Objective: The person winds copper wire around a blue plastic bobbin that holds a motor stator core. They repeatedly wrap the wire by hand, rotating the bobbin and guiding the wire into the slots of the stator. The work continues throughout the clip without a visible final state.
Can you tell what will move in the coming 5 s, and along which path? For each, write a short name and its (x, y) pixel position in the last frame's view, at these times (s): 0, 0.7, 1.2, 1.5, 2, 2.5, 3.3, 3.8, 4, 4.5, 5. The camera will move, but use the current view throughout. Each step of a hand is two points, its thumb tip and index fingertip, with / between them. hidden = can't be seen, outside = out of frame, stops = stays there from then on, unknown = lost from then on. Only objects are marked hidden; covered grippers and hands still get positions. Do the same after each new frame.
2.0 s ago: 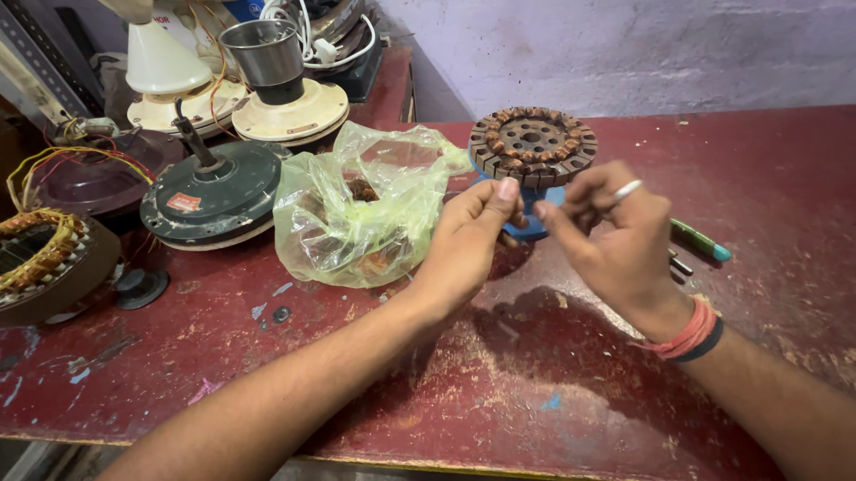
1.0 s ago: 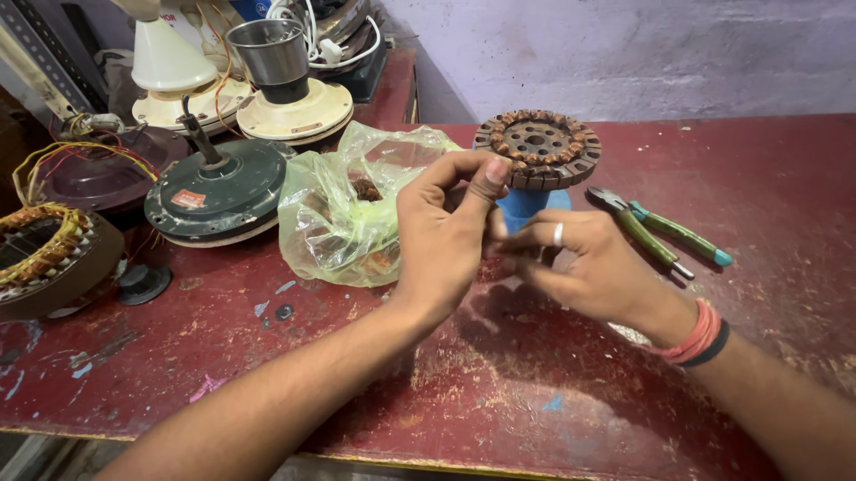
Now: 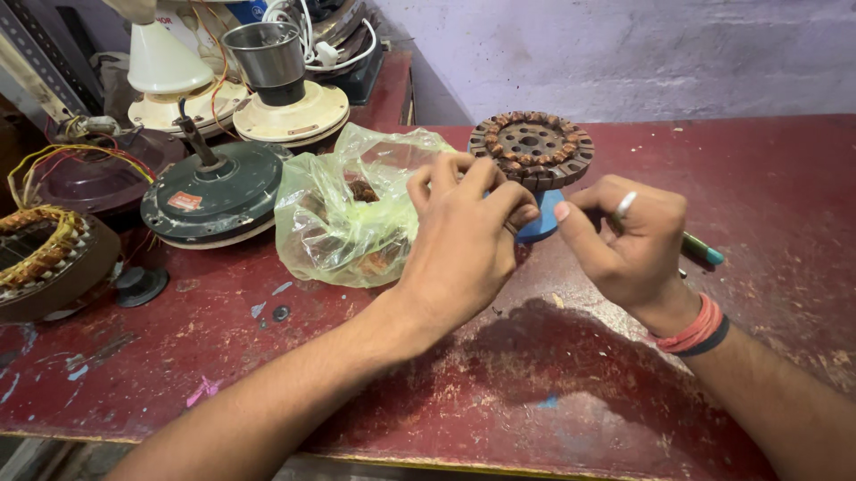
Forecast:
thin copper wire: (535, 214) (498, 196) (503, 224) (533, 197) (473, 207) (550, 204) (533, 193) (490, 218) (544, 203) (505, 208) (472, 200)
left hand: (519, 216)/(523, 212) (436, 141)/(468, 170) (495, 178)/(500, 178) (512, 193)/(496, 222) (431, 145)/(459, 175) (538, 204)/(530, 216) (512, 179)/(483, 218) (472, 185)/(472, 226) (531, 223)/(524, 218) (504, 180)/(487, 211) (442, 154)/(462, 176)
right hand: (565, 202)/(569, 213) (563, 214)/(563, 227) (515, 244)/(514, 236) (557, 203)/(569, 203) (500, 268)/(498, 229) (549, 201)/(571, 208) (562, 209)/(562, 206) (504, 265)/(499, 222) (536, 207)/(559, 208) (513, 260)/(508, 220) (493, 269)/(493, 206)

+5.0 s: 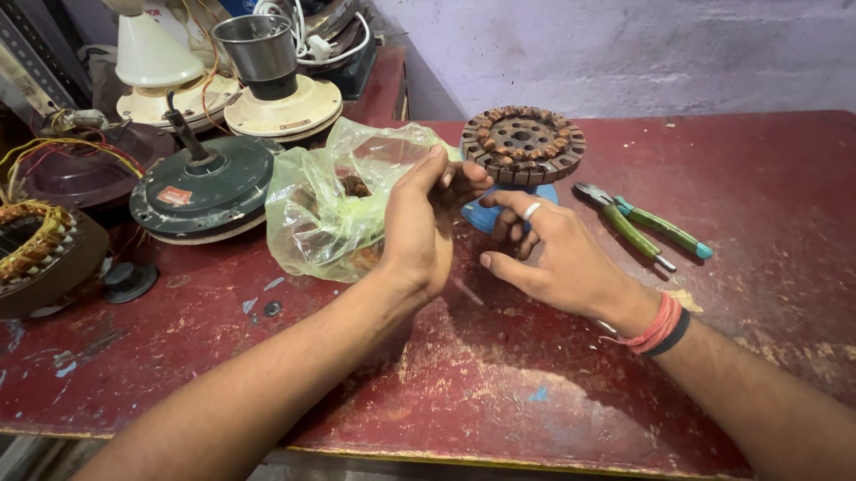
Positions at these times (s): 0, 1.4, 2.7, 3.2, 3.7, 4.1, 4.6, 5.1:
thin copper wire: (464, 194) (526, 191) (495, 189) (476, 194) (497, 209) (513, 203) (535, 197) (508, 205)
left hand: (435, 148)/(455, 169) (510, 180)/(494, 186) (440, 161)/(433, 203) (457, 168)/(487, 160) (471, 170)/(518, 169) (490, 181)/(541, 175) (521, 198)/(535, 191) (481, 198)/(492, 195)
right hand: (486, 263)/(486, 200) (549, 199)/(558, 205) (537, 196)/(544, 198) (488, 242)/(514, 179) (511, 220)/(512, 202) (513, 211)/(530, 183) (532, 197)/(538, 185) (532, 201)/(528, 202)

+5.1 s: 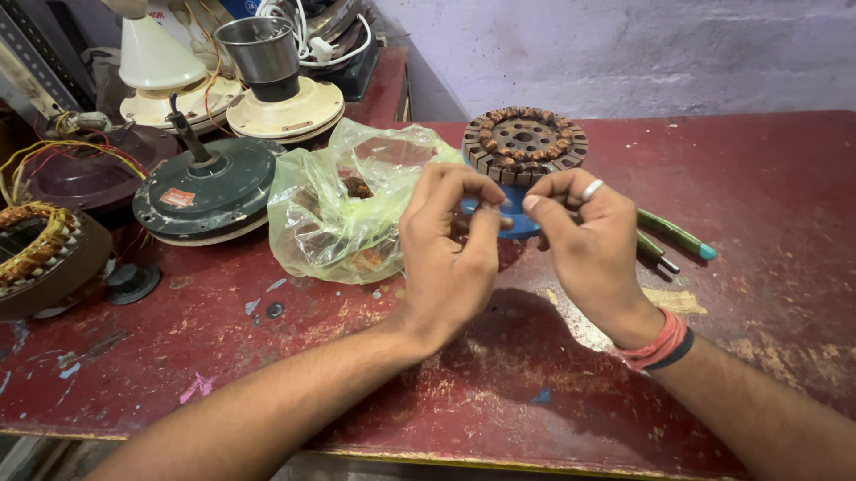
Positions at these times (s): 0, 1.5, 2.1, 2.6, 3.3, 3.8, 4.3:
thin copper wire: (511, 203) (459, 227) (482, 237) (460, 220) (485, 173) (440, 217) (459, 212)
left hand: (484, 196)/(495, 194) (444, 141)/(439, 189) (491, 179)/(513, 186) (427, 136)/(427, 196) (457, 146)/(482, 148) (449, 165)/(465, 159) (464, 193)/(498, 168)
right hand: (535, 200)/(531, 200) (486, 263)/(495, 221) (487, 248)/(488, 235) (504, 242)/(501, 228) (560, 188)/(558, 185) (445, 238)/(442, 221) (474, 228)/(463, 212)

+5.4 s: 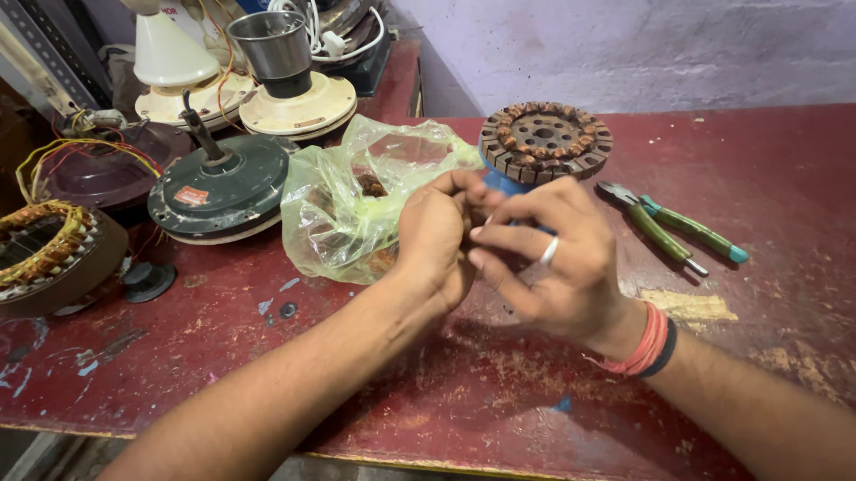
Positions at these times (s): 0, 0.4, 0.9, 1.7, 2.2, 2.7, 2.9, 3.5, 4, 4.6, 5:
thin copper wire: (471, 234) (468, 230) (469, 240) (469, 228) (475, 221) (498, 203) (521, 183) (511, 177) (529, 177) (537, 178) (538, 173)
left hand: (468, 202)/(476, 183) (453, 170)/(456, 191) (461, 154)/(486, 164) (464, 209)/(477, 149) (446, 163)/(516, 153) (482, 171)/(517, 160) (513, 180)/(526, 171) (503, 173)/(504, 160) (523, 187)/(525, 160) (526, 184)/(530, 178) (531, 188)/(529, 175)
right hand: (480, 252)/(484, 234) (483, 246)/(488, 227) (475, 258)/(478, 239) (486, 240)/(485, 215) (488, 241)/(479, 215) (516, 212)/(510, 195) (528, 192)/(531, 178) (522, 201)/(518, 174) (533, 189)/(534, 174) (533, 184)/(541, 172) (533, 182)/(540, 174)

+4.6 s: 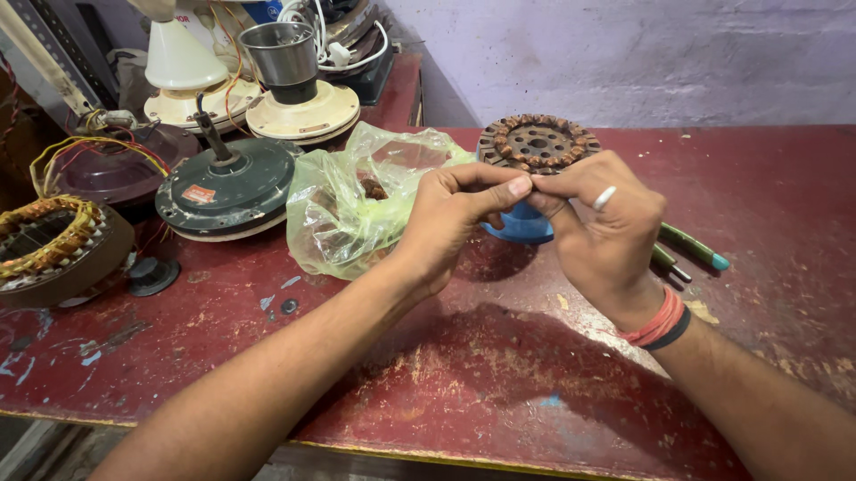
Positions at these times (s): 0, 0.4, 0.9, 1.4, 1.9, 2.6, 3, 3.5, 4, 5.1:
thin copper wire: (531, 180) (532, 176) (508, 178) (519, 175) (510, 178) (524, 171) (500, 166) (539, 185) (533, 171) (477, 181)
left hand: (521, 186)/(525, 181) (525, 190)/(524, 178) (495, 177)/(502, 164) (516, 182)/(522, 174) (502, 178)/(508, 173) (520, 178)/(530, 165) (473, 136)/(487, 144) (527, 194)/(529, 179) (490, 171)/(503, 160) (453, 137)/(470, 148)
right hand: (527, 187)/(534, 175) (527, 185)/(533, 177) (511, 197)/(516, 174) (520, 192)/(527, 172) (510, 194)/(515, 170) (524, 177)/(531, 158) (529, 192)/(528, 165) (531, 175)/(537, 163) (574, 170)/(571, 172) (502, 236)/(498, 205)

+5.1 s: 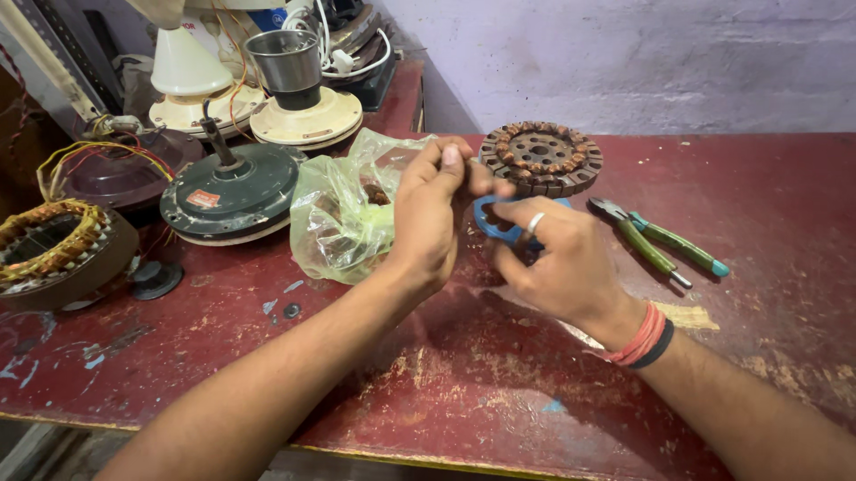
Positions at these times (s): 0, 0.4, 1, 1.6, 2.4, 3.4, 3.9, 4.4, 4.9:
thin copper wire: (477, 187) (526, 183) (511, 215) (509, 184) (501, 202) (523, 210) (536, 196) (532, 206) (489, 210)
left hand: (453, 144)/(471, 155) (496, 174)/(504, 164) (495, 212)/(492, 224) (466, 152)/(485, 176) (464, 160)/(469, 190) (496, 201)/(485, 214) (521, 194)/(513, 203) (519, 198)/(520, 213) (457, 167)/(462, 196)
right hand: (502, 241)/(498, 211) (546, 193)/(554, 196) (532, 225)/(527, 213) (558, 199)/(556, 209) (548, 213)/(535, 226) (561, 204)/(546, 203) (555, 189)/(559, 193) (556, 203)/(567, 216) (534, 225)/(519, 213)

